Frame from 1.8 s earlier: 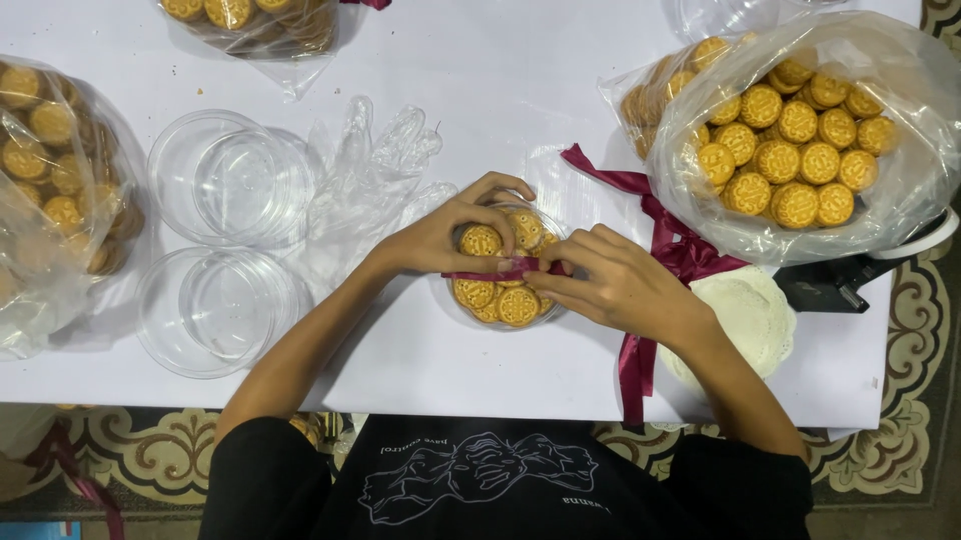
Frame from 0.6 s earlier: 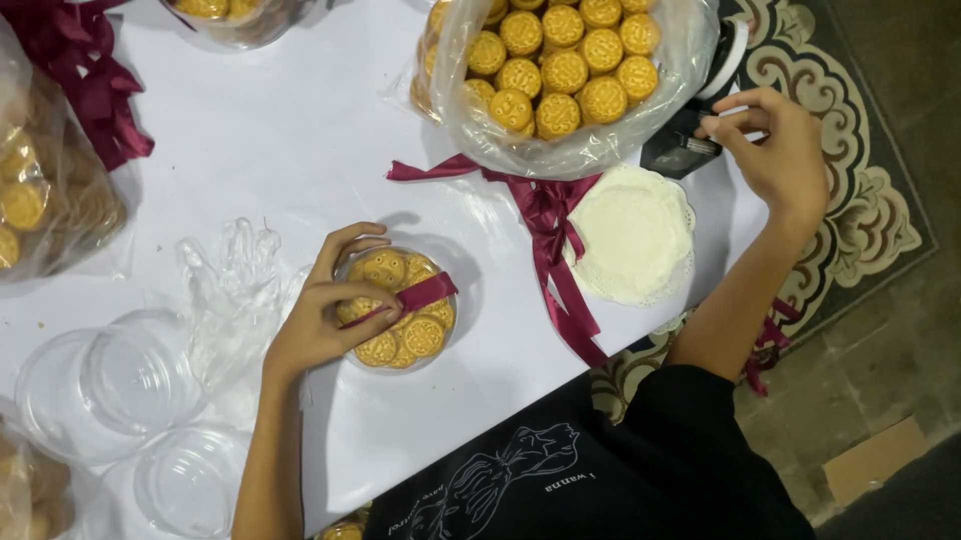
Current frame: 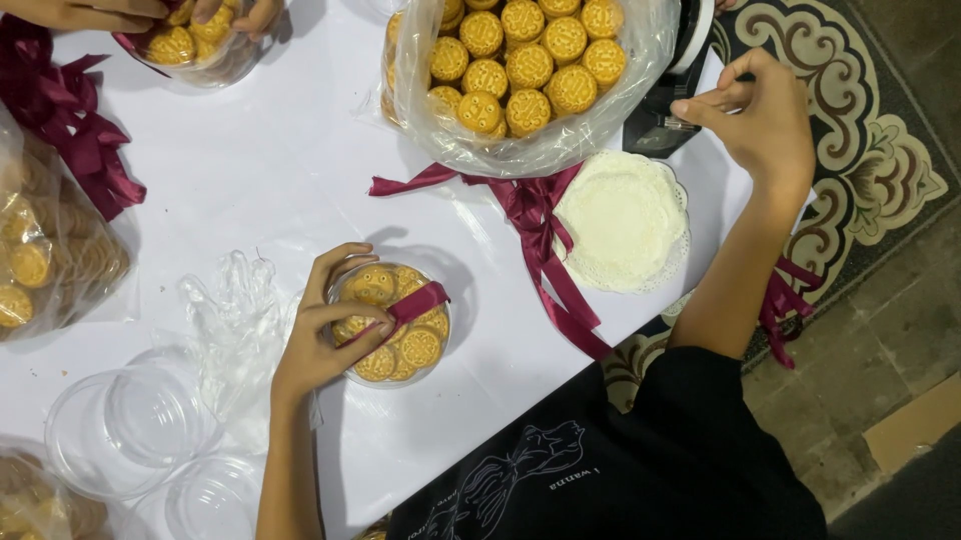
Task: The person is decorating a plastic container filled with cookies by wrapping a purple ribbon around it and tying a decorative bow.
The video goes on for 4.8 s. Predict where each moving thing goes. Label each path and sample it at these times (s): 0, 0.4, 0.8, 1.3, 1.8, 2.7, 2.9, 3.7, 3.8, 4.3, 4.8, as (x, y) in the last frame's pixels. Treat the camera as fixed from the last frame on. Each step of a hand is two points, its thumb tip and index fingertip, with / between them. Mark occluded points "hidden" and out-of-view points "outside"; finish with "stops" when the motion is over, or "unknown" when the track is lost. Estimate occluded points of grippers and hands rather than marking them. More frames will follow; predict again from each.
round clear container of cookies: (389, 321) (387, 323) (384, 323) (382, 321) (351, 343) stops
purple ribbon band: (395, 315) (392, 317) (389, 317) (388, 316) (352, 345) (341, 358) (350, 351) stops
small piece of clear tape: (676, 120) (673, 136) (654, 159) hidden hidden hidden hidden hidden hidden (350, 345) (350, 345)
left hand: (389, 323)/(394, 319) (388, 324)/(392, 320) (386, 323)/(389, 319) (383, 323)/(387, 320) (332, 323)/(346, 289) (356, 343)/(343, 292) (365, 349)/(350, 292) stops
right hand: (678, 102)/(722, 93) (681, 117)/(741, 117) (659, 146)/(714, 152) (651, 150)/(706, 153) (430, 282)/(408, 264) (351, 350)/(342, 348) (361, 337)/(355, 331) (373, 349)/(359, 339) (374, 348)/(360, 338) (370, 350)/(346, 326) (365, 347)/(342, 323)

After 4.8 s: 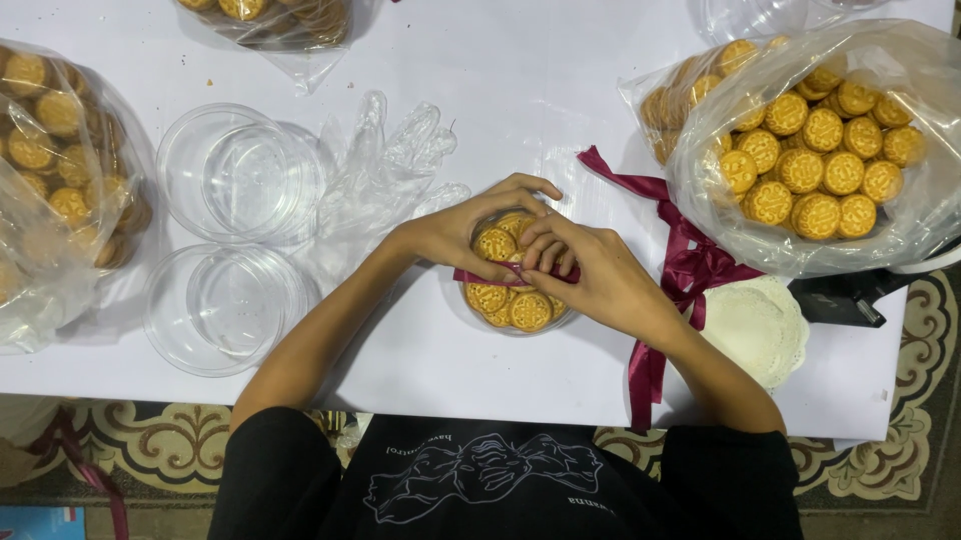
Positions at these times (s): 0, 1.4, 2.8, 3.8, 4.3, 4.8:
round clear container of cookies: (517, 273) (518, 271) (521, 273) (538, 270) stops
purple ribbon band: (515, 274) (518, 275) (521, 274) (544, 269) (540, 262) (544, 270)
left hand: (515, 289)/(551, 228) (523, 299)/(555, 219) (496, 294)/(549, 218) (496, 342)/(572, 226) (487, 336)/(565, 222) (488, 340)/(572, 230)
right hand: (527, 282)/(522, 248) (530, 263)/(535, 229) (565, 302)/(565, 223) (572, 315)/(574, 192) (578, 293)/(562, 195) (606, 213)/(559, 214)

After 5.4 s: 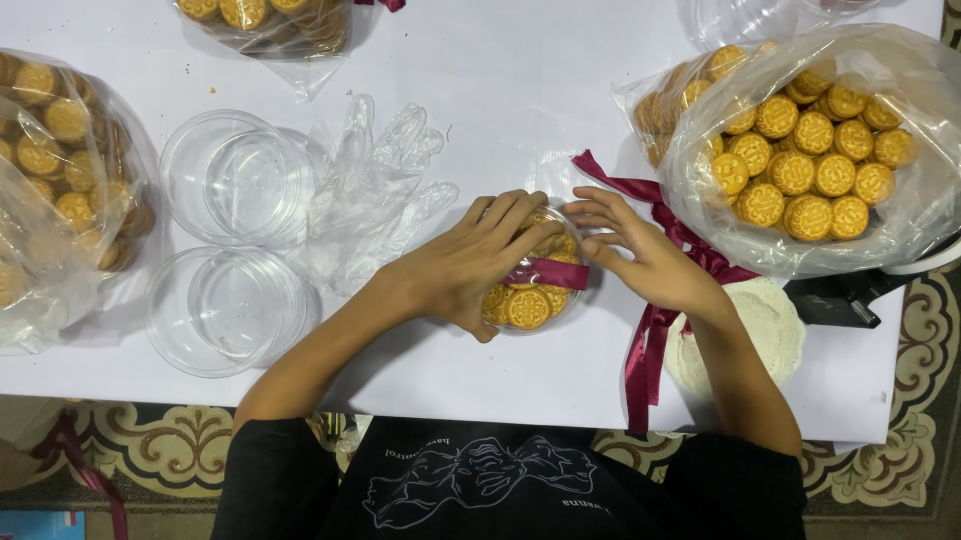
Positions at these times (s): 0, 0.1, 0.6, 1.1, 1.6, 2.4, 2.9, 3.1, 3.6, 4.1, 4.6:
purple ribbon bow: (700, 256) (700, 256) (700, 256) (700, 256) (701, 263) (683, 263) (702, 233) (680, 222) (591, 236) (561, 226) (553, 209)
left hand: (483, 336)/(558, 231) (485, 337)/(559, 234) (538, 312)/(548, 205) (525, 304)/(539, 203) (511, 345)/(568, 226) (516, 352)/(564, 225) (530, 318)/(555, 199) (512, 280)/(533, 205) (533, 298)/(566, 176) (550, 228)/(559, 212) (552, 217)/(552, 203)
right hand: (581, 244)/(573, 188) (562, 268)/(565, 191) (537, 286)/(542, 193) (546, 273)/(547, 202) (736, 276)/(751, 315) (707, 265)/(706, 278) (762, 256)/(759, 249) (732, 239)/(740, 234) (616, 227)/(609, 226) (575, 245)/(568, 200) (566, 231)/(560, 186)

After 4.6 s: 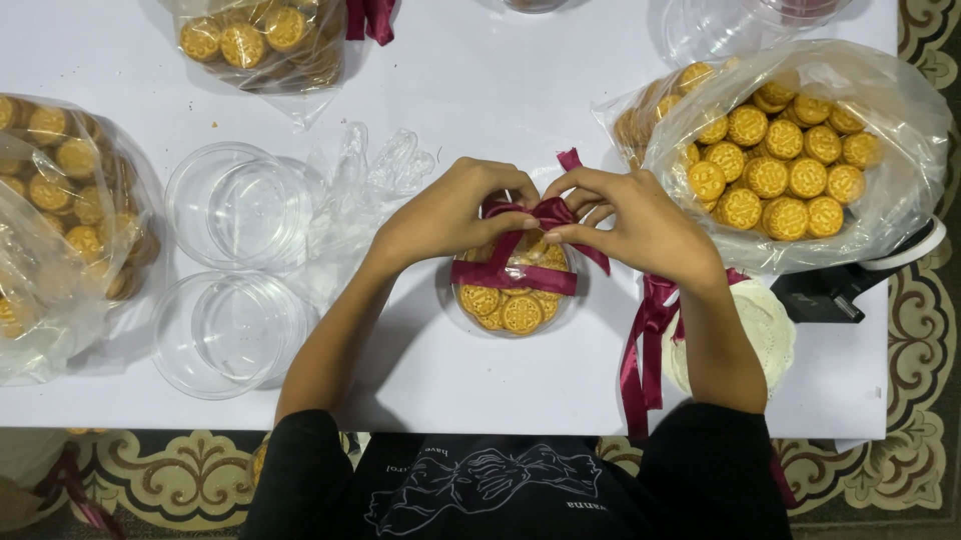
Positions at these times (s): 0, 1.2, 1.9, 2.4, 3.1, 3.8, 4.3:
round clear container of cookies: (514, 279) (514, 279) (514, 279) (514, 279) (520, 267) (514, 257) (516, 257)
purple ribbon band: (514, 278) (514, 278) (514, 278) (514, 278) (533, 263) (514, 258) (516, 257)
purple ribbon bow: (536, 216) (536, 198) (531, 186) (536, 215) (588, 175) (565, 251) (577, 272)
left hand: (538, 225)/(537, 213) (536, 208)/(532, 200) (540, 191)/(531, 179) (542, 219)/(535, 205) (489, 336)/(549, 209) (520, 272)/(545, 197) (512, 287)/(541, 202)
right hand: (552, 239)/(544, 196) (547, 220)/(544, 178) (545, 220)/(538, 214) (526, 247)/(525, 175) (582, 210)/(578, 159) (572, 257)/(561, 246) (574, 290)/(568, 288)

